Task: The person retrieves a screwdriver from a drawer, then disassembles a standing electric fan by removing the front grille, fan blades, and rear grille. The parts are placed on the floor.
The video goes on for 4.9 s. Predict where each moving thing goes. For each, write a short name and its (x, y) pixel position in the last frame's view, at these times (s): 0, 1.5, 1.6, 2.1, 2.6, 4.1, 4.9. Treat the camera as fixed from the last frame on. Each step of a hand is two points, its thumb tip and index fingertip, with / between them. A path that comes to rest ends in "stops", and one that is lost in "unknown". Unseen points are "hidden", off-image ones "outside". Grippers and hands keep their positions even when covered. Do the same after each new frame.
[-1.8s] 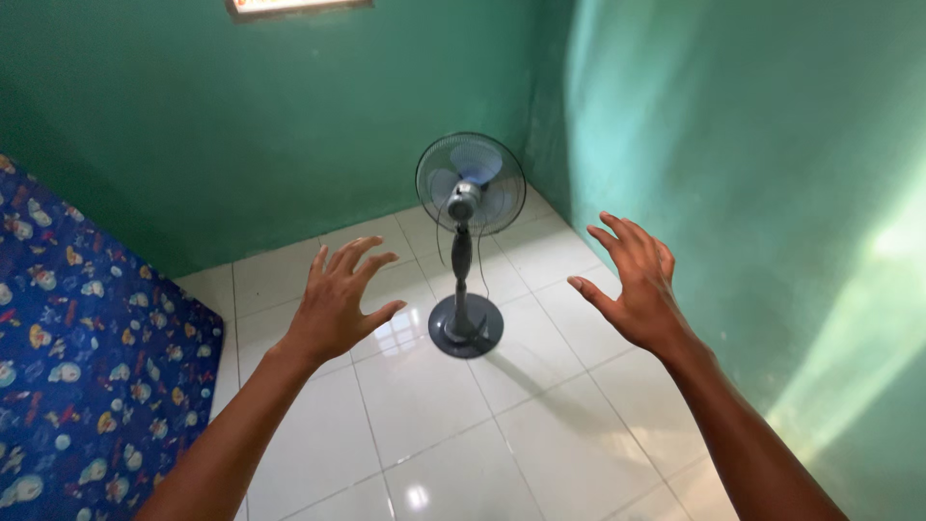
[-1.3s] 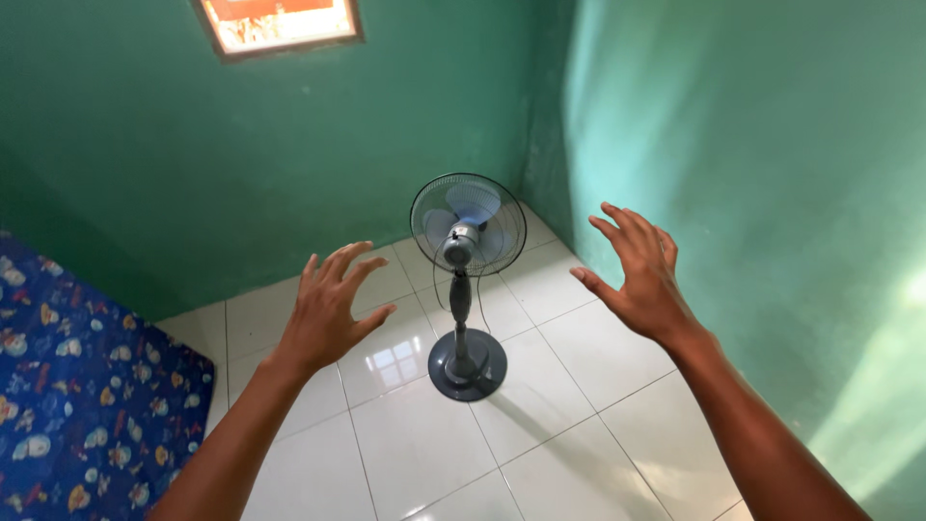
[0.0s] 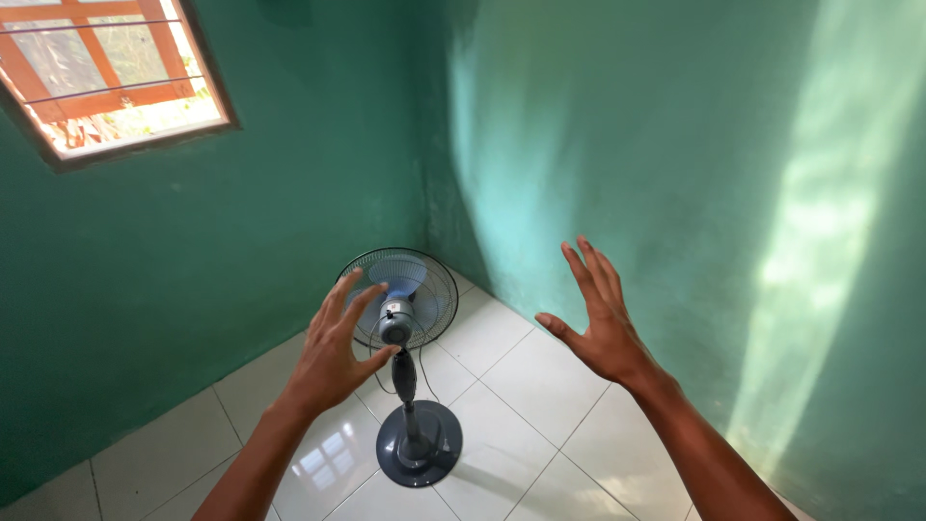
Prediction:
left hand: (396, 358)/(382, 285) (407, 404)/(367, 361) (406, 402)/(368, 358) (430, 387)/(401, 324) (459, 453)/(442, 401) (850, 465)/(880, 393) outside
right hand: (539, 322)/(566, 247) (512, 323)/(512, 284) (517, 320)/(518, 282) (596, 315)/(603, 265) (762, 343)/(766, 291) outside outside

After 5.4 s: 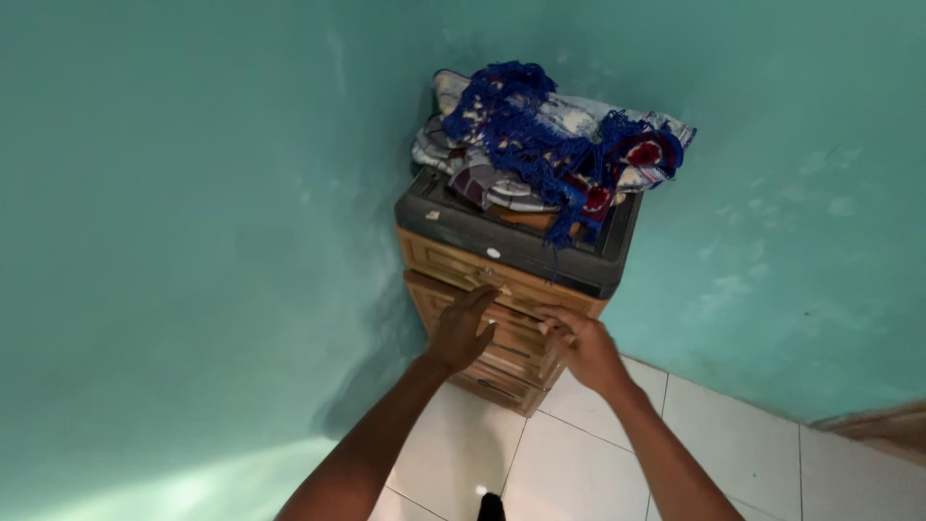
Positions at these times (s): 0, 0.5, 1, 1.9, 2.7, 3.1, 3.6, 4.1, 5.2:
brown top drawer with handle: (492, 279) (492, 279) (492, 279) (501, 296) (492, 322) (485, 337) (480, 345) (441, 357) (441, 357)
screwdriver with amber handle: hidden hidden hidden hidden (519, 297) (519, 297) (519, 297) (511, 313) (552, 343)
left hand: (494, 326)/(497, 291) (478, 311)/(491, 282) (477, 290)/(477, 293) (487, 297)/(487, 296) (472, 345)/(472, 343) (463, 362)/(463, 357) (456, 369)/(459, 365) (444, 300)/(446, 293) (395, 298)/(392, 286)
right hand: (550, 336)/(538, 308) (508, 324)/(510, 288) (533, 307)/(532, 304) (525, 308)/(522, 317) (513, 356)/(510, 369) (501, 374)/(498, 386) (503, 397)/(497, 400) (501, 327)/(505, 315) (533, 365)/(548, 347)

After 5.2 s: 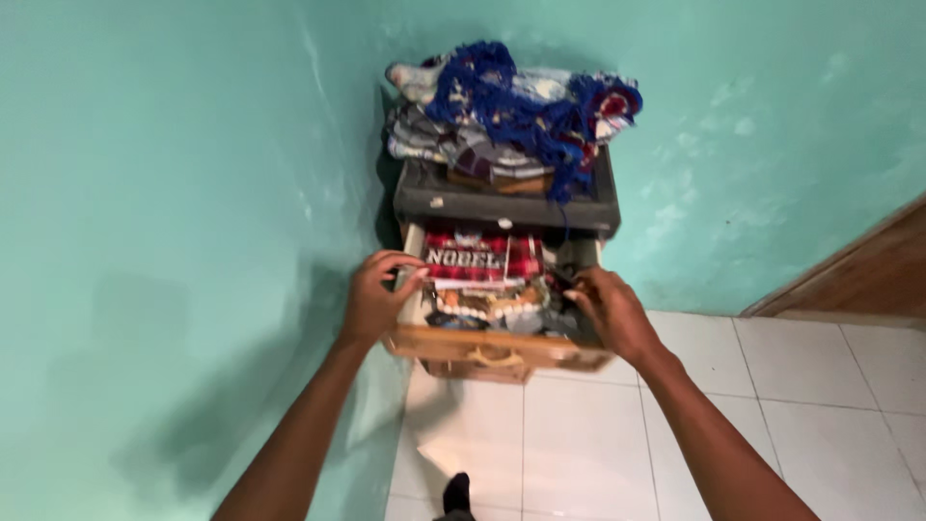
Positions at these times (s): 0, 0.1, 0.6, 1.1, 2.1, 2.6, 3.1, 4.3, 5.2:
brown top drawer with handle: (496, 318) (496, 318) (501, 325) (499, 283) (499, 228) (511, 214) (511, 214) hidden hidden
screwdriver with amber handle: (561, 282) (596, 286) (626, 307) (623, 279) (624, 240) (645, 242) (777, 265) hidden hidden
left hand: (425, 274)/(418, 263) (414, 296)/(404, 274) (419, 335)/(365, 300) (411, 288)/(369, 257) (416, 232)/(383, 207) (431, 190)/(403, 160) (690, 212)/(684, 219) unknown
right hand: (574, 297)/(582, 277) (598, 305)/(606, 292) (614, 337)/(626, 332) (604, 293)/(614, 295) (600, 232)/(606, 239) (624, 233)/(628, 232) (797, 247)/(771, 260) unknown

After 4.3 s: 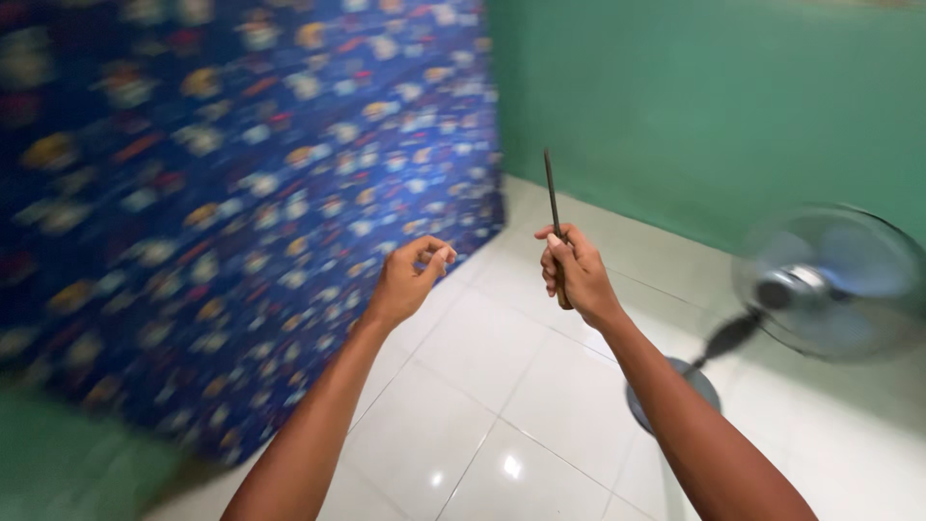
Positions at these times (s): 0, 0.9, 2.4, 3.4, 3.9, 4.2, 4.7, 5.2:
grey standing fan with blue blades: (789, 301) (789, 301) (789, 301) (732, 296) (702, 299) (671, 306) stops
screwdriver with amber handle: (557, 232) outside outside outside outside outside outside (889, 190)
left hand: (445, 251)/(451, 256) (866, 211)/(862, 210) (868, 234)/(841, 197) (832, 247)/(799, 206) (816, 248)/(781, 203) (813, 239)/(792, 192) (881, 168)/(861, 140) (907, 265)/(876, 240)
right hand: (554, 239)/(540, 241) outside outside outside outside outside/(925, 208) outside (908, 199)/(867, 192)

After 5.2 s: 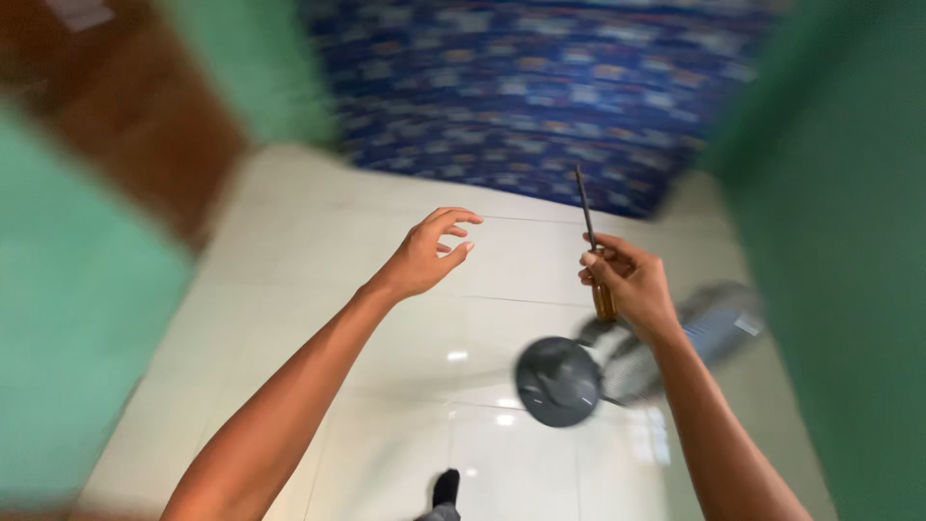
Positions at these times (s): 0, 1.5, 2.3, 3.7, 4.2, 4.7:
grey standing fan with blue blades: (629, 362) (629, 362) (629, 362) (629, 362) (629, 362) (586, 286)
screwdriver with amber handle: (593, 246) outside outside hidden hidden hidden
left hand: (469, 246)/(479, 222) outside outside (571, 302)/(583, 277) (613, 289)/(622, 247) (610, 312)/(593, 245)
right hand: (588, 257)/(586, 239) outside outside (642, 286)/(651, 280) (633, 289)/(647, 274) (684, 330)/(689, 317)

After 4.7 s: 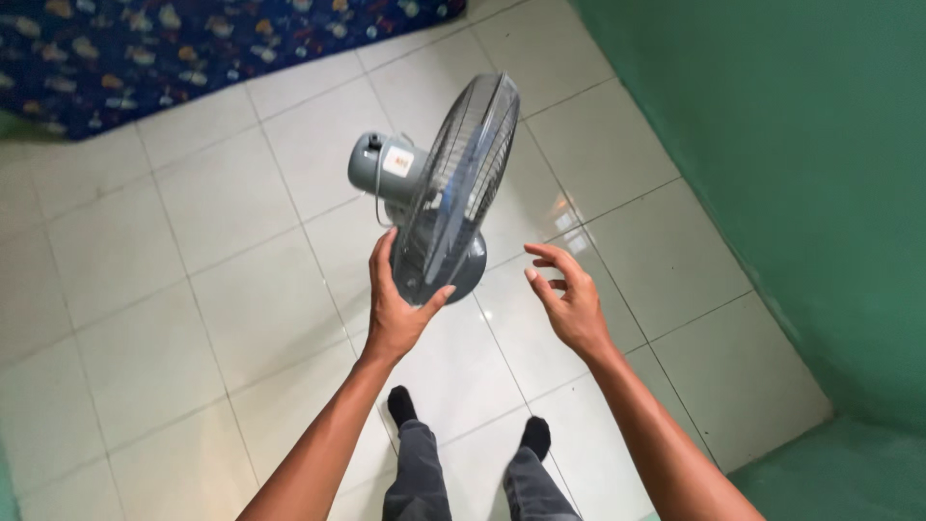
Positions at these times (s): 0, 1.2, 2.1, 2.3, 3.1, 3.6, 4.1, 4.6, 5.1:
grey standing fan with blue blades: (434, 195) (427, 209) (400, 170) (399, 159) (401, 130) (409, 136) (417, 145) stops
left hand: (451, 289)/(392, 228) (436, 272)/(368, 215) (314, 189)/(269, 135) (312, 176)/(271, 125) (323, 121)/(273, 73) (329, 120)/(284, 73) (331, 130)/(289, 79) (325, 133)/(286, 85) (319, 135)/(285, 84)
right hand: (528, 271)/(527, 248) (445, 282)/(457, 224) (474, 201)/(493, 170) (491, 174)/(500, 153) (477, 169)/(449, 191) (512, 88)/(487, 109) (511, 129)/(495, 128) (513, 121)/(516, 138) (520, 111)/(506, 133)

